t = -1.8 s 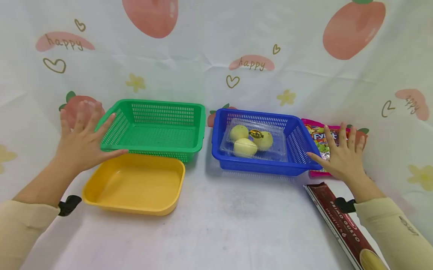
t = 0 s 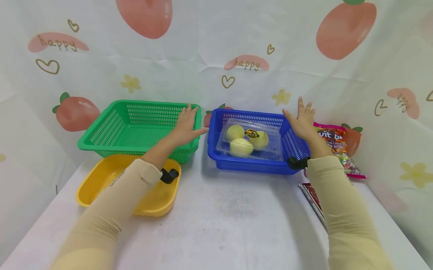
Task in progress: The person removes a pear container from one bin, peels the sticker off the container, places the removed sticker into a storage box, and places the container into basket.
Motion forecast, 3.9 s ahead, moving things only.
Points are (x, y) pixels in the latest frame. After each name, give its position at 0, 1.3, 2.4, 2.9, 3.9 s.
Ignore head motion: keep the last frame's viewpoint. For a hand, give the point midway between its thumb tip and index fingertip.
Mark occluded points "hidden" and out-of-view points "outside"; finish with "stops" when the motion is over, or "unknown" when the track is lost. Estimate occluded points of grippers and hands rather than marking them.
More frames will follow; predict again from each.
left hand: (200, 117) (214, 132) unknown
right hand: (292, 102) (277, 123) (268, 136) (267, 136) (274, 128)

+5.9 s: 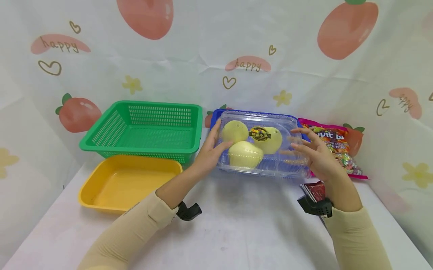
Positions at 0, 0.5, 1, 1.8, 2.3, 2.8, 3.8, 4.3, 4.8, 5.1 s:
clear plastic pear container: (260, 146) (253, 164) (246, 182) (237, 202) (234, 206) stops
left hand: (223, 129) (210, 152) (200, 172) (193, 195) (193, 199) stops
right hand: (292, 138) (283, 155) (279, 172) (269, 195) (262, 198) (259, 199) (263, 193) (272, 185) (259, 168) (241, 167)

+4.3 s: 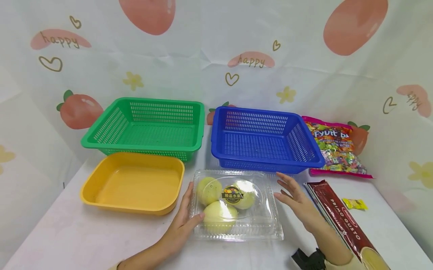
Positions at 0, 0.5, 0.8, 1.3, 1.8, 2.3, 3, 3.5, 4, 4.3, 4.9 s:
right hand: (275, 184) (262, 167) (244, 166) (227, 174) (223, 183) (224, 186) (226, 192) stops

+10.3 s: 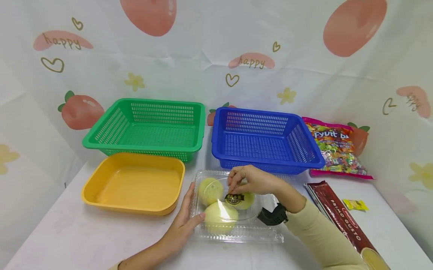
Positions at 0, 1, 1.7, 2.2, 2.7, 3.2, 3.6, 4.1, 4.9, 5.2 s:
black and gold sticker: (234, 198) (237, 195) (237, 195) (238, 194) (238, 193) (238, 193) (238, 192) (238, 183) (239, 169) (234, 168)
right hand: (229, 194) (231, 192) (233, 190) (234, 190) stops

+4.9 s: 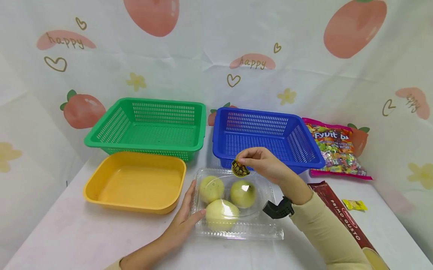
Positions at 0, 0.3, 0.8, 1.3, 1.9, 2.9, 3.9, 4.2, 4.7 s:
black and gold sticker: (240, 168) (235, 168) (223, 167) (208, 163) (171, 159) (147, 164) (136, 175) stops
left hand: (197, 195) (197, 195) (197, 195) (189, 184) (120, 153) unknown
right hand: (236, 162) (231, 162) (219, 162) (205, 157) (169, 154) (147, 160) (134, 174) stops

